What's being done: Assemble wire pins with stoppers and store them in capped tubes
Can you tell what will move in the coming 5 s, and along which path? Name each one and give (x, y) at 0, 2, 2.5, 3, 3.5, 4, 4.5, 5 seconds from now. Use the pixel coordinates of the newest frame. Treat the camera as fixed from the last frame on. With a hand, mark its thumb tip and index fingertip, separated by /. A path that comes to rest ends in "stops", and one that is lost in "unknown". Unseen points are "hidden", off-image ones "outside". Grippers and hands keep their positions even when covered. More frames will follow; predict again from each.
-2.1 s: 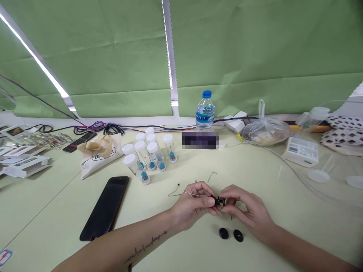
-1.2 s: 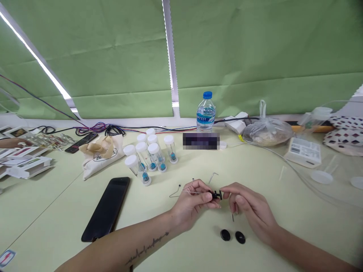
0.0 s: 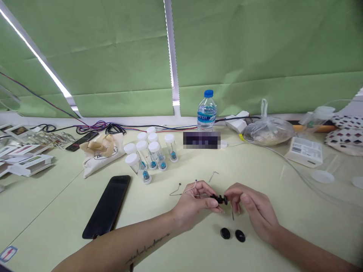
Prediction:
left hand: (220, 203)/(214, 197) (217, 198)/(212, 195) (217, 197)/(212, 195) stops

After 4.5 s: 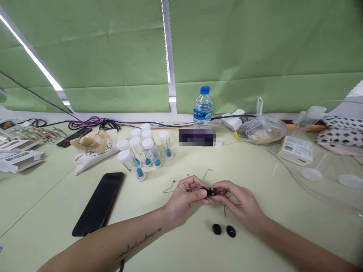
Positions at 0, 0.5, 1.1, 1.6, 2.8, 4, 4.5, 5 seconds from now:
right hand: (216, 194)/(214, 192) (216, 196)/(214, 191) (229, 194)/(215, 188) (236, 198)/(215, 189) stops

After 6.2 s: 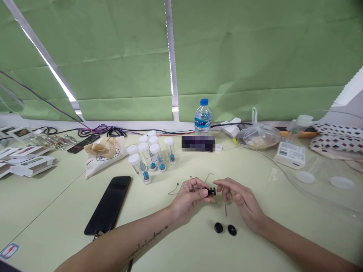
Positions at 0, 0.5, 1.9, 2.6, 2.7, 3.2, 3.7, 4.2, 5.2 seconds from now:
left hand: (210, 191)/(205, 190) (210, 192)/(205, 191) (211, 192)/(206, 191) (210, 192)/(206, 189) (211, 192)/(207, 188) (212, 194)/(207, 191) (215, 200)/(209, 191) (219, 211)/(215, 199) (215, 202)/(220, 203)
right hand: (235, 194)/(216, 187) (238, 195)/(217, 186) (236, 190)/(215, 190) (234, 191)/(219, 201) (235, 191)/(216, 193) (218, 197)/(215, 192) (217, 194)/(220, 201) (221, 199)/(222, 210) (229, 188)/(227, 197)

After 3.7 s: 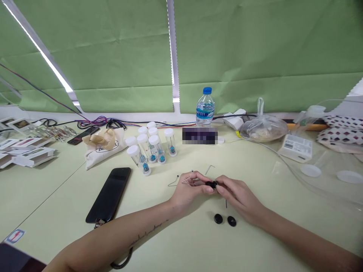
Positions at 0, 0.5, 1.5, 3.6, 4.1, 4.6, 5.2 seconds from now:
wire pin with black stopper: (211, 184) (214, 188) (213, 184) (236, 177) stops
clear plastic tube with white base: (352, 169) (352, 169) (352, 169) hidden (329, 147) (262, 167) (266, 170)
left hand: (215, 192)/(210, 184) (220, 204)/(216, 192) (215, 195)/(221, 195) unknown
right hand: (218, 186)/(221, 193) (222, 192)/(223, 202) (231, 180)/(228, 189) (307, 155)/(328, 152) (310, 143)/(317, 135) (270, 170)/(261, 156) (256, 170)/(252, 178)

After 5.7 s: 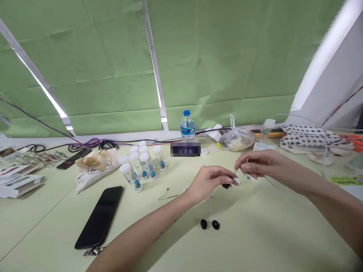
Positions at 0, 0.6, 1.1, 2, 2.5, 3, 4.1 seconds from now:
wire pin with black stopper: (228, 183) (244, 156) (206, 179) (196, 195) (189, 199) (184, 209) (185, 205)
clear plastic tube with white base: (235, 175) (234, 179) (201, 181) (190, 192) (189, 194) (193, 201) (189, 198)
L-shaped metal hex key: (210, 205) (210, 205) (210, 205) (210, 205) (210, 205) (210, 205) (215, 187)
left hand: (235, 178)/(237, 177) (246, 176)/(241, 165) (205, 190)/(203, 175) (194, 203)/(192, 187) (193, 205)/(192, 188) (198, 211)/(197, 193) (195, 207)/(191, 195)
right hand: (239, 164)/(240, 174) (266, 140)/(261, 141) (227, 169)/(223, 172) (218, 187)/(209, 188) (217, 195)/(202, 190) (217, 202)/(199, 200) (217, 185)/(219, 190)

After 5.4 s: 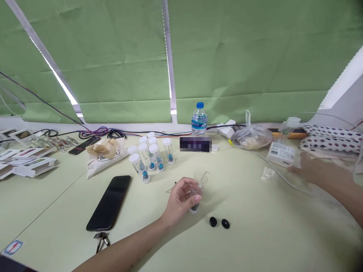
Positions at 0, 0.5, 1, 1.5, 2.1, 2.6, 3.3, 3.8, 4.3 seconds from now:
white tube cap: (215, 147) (213, 150) (214, 164) (200, 169) (199, 173) (196, 173) (194, 175) (194, 176) (194, 178)
right hand: (280, 158)/(299, 166) (217, 158)/(216, 151) (218, 167)/(214, 165) (208, 173)/(201, 169) (210, 177)/(203, 172) (212, 178)/(203, 172) (210, 180)/(202, 174) (211, 184)/(201, 179) (210, 185)/(203, 179)

